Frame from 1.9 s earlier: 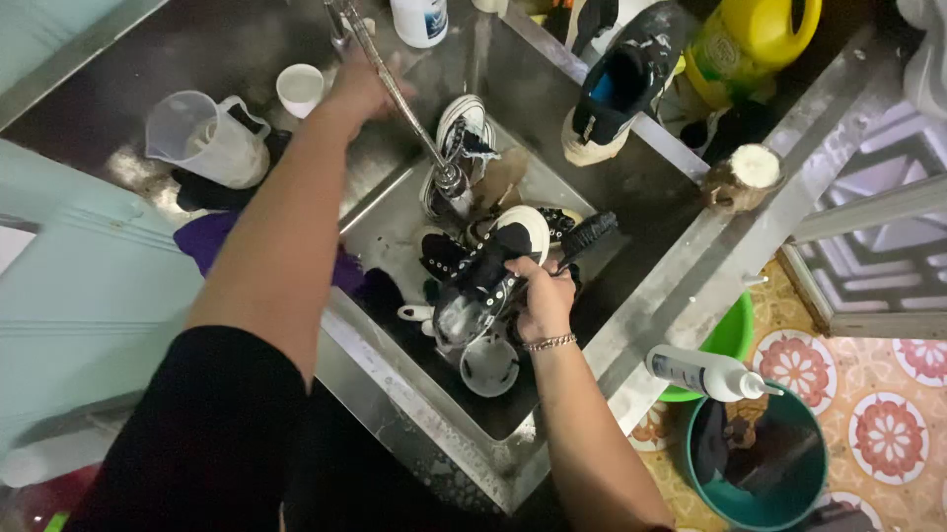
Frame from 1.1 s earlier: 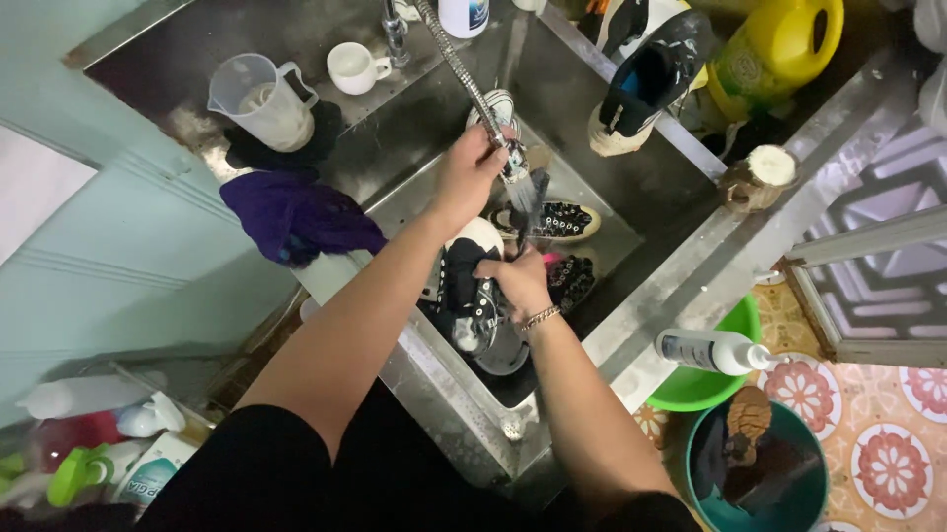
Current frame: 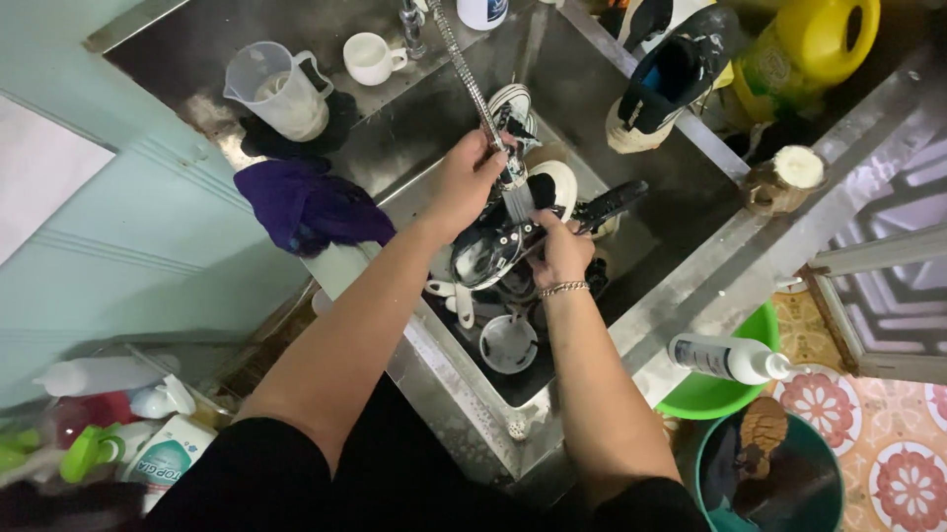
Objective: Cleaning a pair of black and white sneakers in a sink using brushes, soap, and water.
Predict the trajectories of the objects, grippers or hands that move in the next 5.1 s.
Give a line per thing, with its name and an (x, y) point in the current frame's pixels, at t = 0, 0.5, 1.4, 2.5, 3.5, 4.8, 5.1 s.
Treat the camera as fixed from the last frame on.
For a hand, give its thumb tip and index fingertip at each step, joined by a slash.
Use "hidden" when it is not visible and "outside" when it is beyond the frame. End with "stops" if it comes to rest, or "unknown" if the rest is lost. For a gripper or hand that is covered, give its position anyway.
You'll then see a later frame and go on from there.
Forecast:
black canvas sneaker with white sole: (515, 229) (529, 213) (550, 198) (524, 220) (545, 187) (593, 199) (602, 196)
long black brush: (607, 207) (619, 213) (646, 219) (620, 201) (649, 159) (713, 173) (699, 178)
flexible metal faucet sprayer: (506, 163) (503, 169) (496, 170) (498, 169) (492, 169) (464, 168) (489, 147)
left hand: (504, 157)/(512, 142) (498, 158)/(505, 142) (493, 161)/(501, 150) (493, 160)/(500, 149) (487, 165)/(495, 151) (442, 152)/(462, 161) (497, 166)/(494, 141)
right hand: (537, 213)/(563, 224) (550, 201)/(566, 208) (577, 190)/(586, 202) (554, 200)/(559, 205) (549, 187)/(588, 205) (597, 199)/(639, 205) (605, 192)/(651, 201)

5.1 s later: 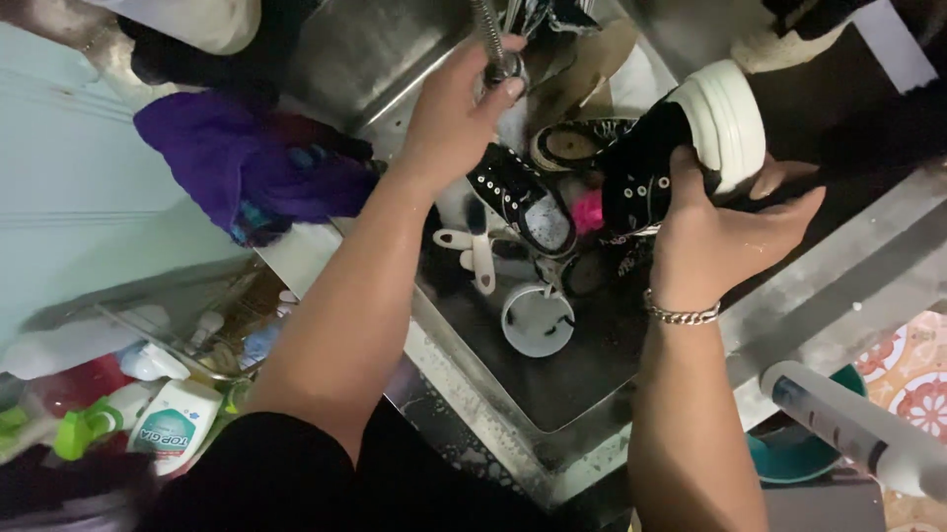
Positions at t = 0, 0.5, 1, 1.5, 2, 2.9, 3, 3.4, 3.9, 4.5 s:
black canvas sneaker with white sole: (681, 155) (606, 169) (557, 189) (559, 199) (567, 208) (507, 273) (469, 285) (373, 324) (315, 257) (258, 301)
long black brush: (866, 148) (785, 116) (716, 76) (715, 82) (811, 77) (612, 131) (548, 165) (504, 216) (489, 176) (419, 187)
flexible metal faucet sprayer: (503, 71) (546, 98) (543, 95) (518, 88) (505, 75) stops
left hand: (516, 91)/(512, 43) (543, 121)/(549, 60) (536, 119)/(543, 59) (481, 62)/(505, 48) outside (526, 300)/(506, 206) (490, 300)/(467, 238) (370, 334)/(294, 299) (296, 285)/(212, 296) (170, 310)/(130, 293)
right hand: (686, 151)/(762, 173) (628, 148)/(702, 170) (578, 166)/(636, 159) (576, 179)/(640, 178) (613, 185)/(655, 136) (533, 262)/(592, 211) (559, 282)/(573, 214) (524, 257)/(552, 218) (504, 251)/(514, 237) (496, 247)/(491, 210)

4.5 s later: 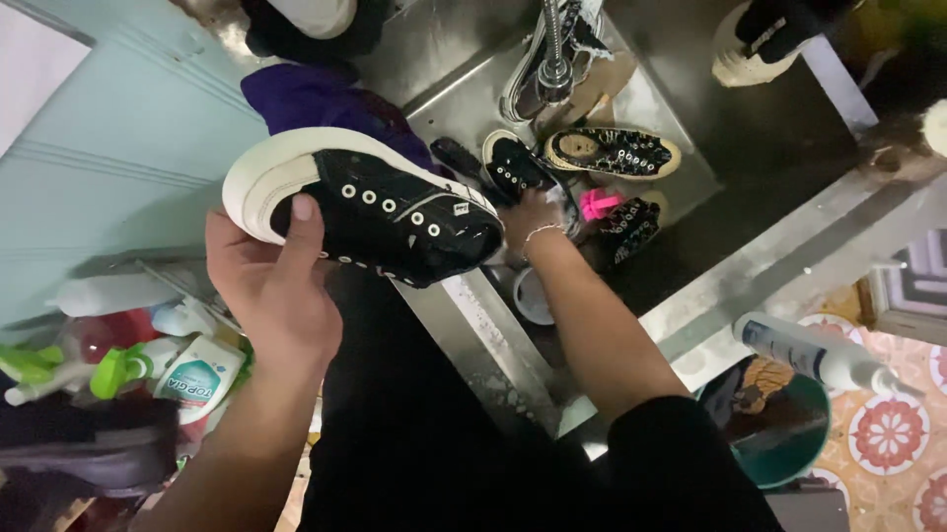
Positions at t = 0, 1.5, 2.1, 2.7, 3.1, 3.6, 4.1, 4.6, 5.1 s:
black canvas sneaker with white sole: (367, 210) (566, 355) (602, 352) (592, 348) (583, 361) (591, 352) (598, 362) (595, 360) (602, 352)
small white scrub brush: hidden outside (906, 347) (685, 307) (624, 328) (699, 323) (682, 323) (605, 362) (657, 326)
left hand: (305, 203)/(272, 189) (564, 370)/(560, 311) (607, 329)/(678, 271) (597, 314)/(625, 262) (610, 326)/(625, 268) (602, 323)/(633, 268) (600, 326)/(635, 277) (636, 354)/(647, 269) (631, 351)/(663, 251)
right hand: (508, 243)/(505, 211) outside (845, 348)/(908, 341) (657, 296)/(699, 296) (603, 328)/(650, 312) (667, 319)/(704, 299) (654, 317)/(695, 299) (588, 366)/(626, 343) (637, 331)/(683, 311)

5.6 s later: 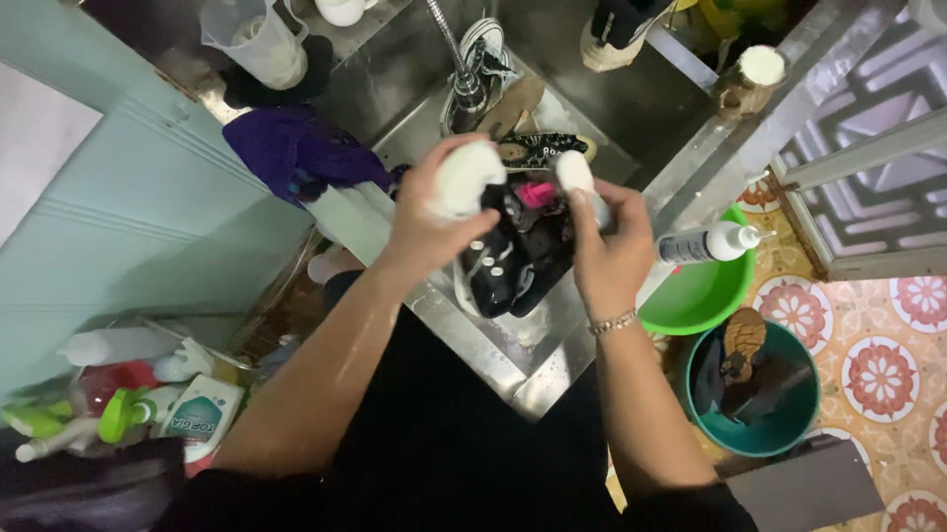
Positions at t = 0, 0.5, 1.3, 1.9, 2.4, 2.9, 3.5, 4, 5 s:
black canvas sneaker with white sole: (488, 229) (465, 245) (477, 274) (460, 257) (441, 217) (415, 255) (467, 298) (476, 305) (484, 306)
small white scrub brush: (582, 186) (535, 243) (538, 265) (538, 250) (530, 242) (516, 268) (531, 294) (486, 302) (500, 298)
left hand: (496, 213)/(485, 139) (451, 200)/(397, 159) (439, 225)/(437, 242) (433, 230)/(425, 227) (439, 232)/(426, 225) (361, 263)/(354, 262) (431, 312)/(406, 322) (440, 312)/(424, 320) (454, 315)/(451, 294)
right hand: (575, 194)/(595, 191) (508, 276)/(524, 267) (531, 298)/(535, 272) (515, 276)/(529, 257) (544, 268)/(542, 241) (539, 273)/(535, 264) (534, 305)/(541, 292) (500, 311)/(505, 297) (502, 306)/(510, 299)

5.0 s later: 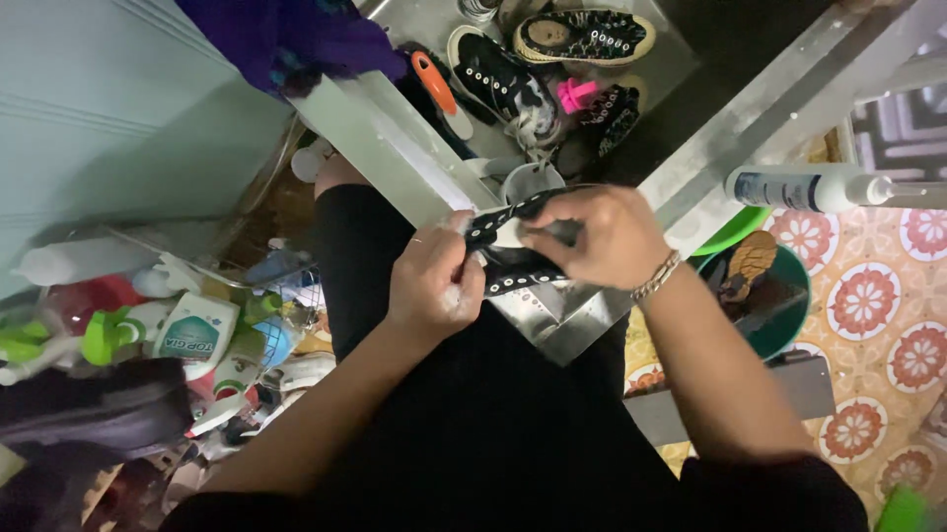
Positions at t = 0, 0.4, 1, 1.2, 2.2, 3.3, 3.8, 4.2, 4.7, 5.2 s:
black canvas sneaker with white sole: (511, 245) (530, 239) (541, 245) (538, 249) (563, 191) (566, 200) (557, 203) (483, 227) (499, 143) (467, 101)
small white scrub brush: (527, 233) (551, 232) (621, 233) (557, 265) (603, 233) (587, 235) (572, 228) (652, 193) (598, 119) (533, 187)
left hand: (474, 255)/(471, 230) (475, 238)/(474, 222) (469, 241)/(470, 214) (501, 253)/(476, 227) (507, 241)/(543, 166) (499, 225)/(538, 164) (506, 214)/(528, 164) (449, 207)/(468, 195) (463, 163)/(498, 159) (432, 120)/(471, 110)
right hand: (529, 243)/(538, 235) (569, 248)/(574, 238) (613, 252)/(621, 243) (564, 275)/(572, 263) (590, 242)/(597, 238) (600, 241)/(605, 234) (580, 241)/(589, 238) (611, 233)/(647, 186) (552, 152)/(563, 169) (534, 196)/(551, 191)

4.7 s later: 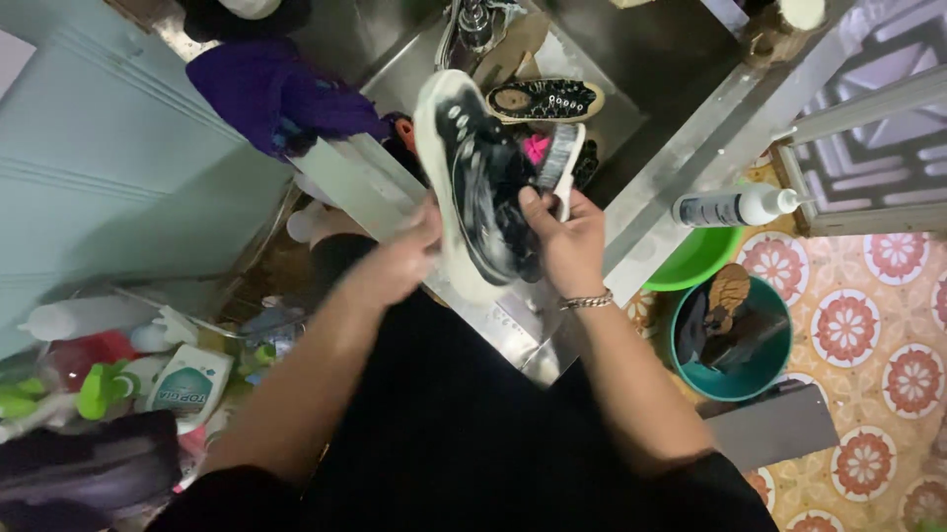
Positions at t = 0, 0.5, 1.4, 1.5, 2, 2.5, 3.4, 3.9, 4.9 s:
black canvas sneaker with white sole: (476, 189) (448, 156) (557, 220) (560, 221) (572, 232) (584, 227) (592, 197) (578, 216) (566, 200)
small white scrub brush: (561, 166) (515, 229) (577, 264) (621, 231) (583, 271) (601, 269) (575, 281) (619, 228) (593, 248)
left hand: (444, 206)/(477, 203) (419, 172)/(452, 163) (547, 220)/(565, 196) (550, 224)/(573, 196) (556, 228)/(577, 204) (569, 225)/(591, 208) (562, 217)/(585, 184) (543, 216)/(565, 198) (529, 217)/(549, 178)
right hand: (524, 195)/(535, 209) (516, 237)/(532, 232) (591, 264)/(596, 245) (613, 251)/(617, 236) (593, 278)/(607, 272) (601, 276)/(613, 272) (591, 282)/(584, 294) (602, 237)/(616, 238) (586, 249)/(600, 242)

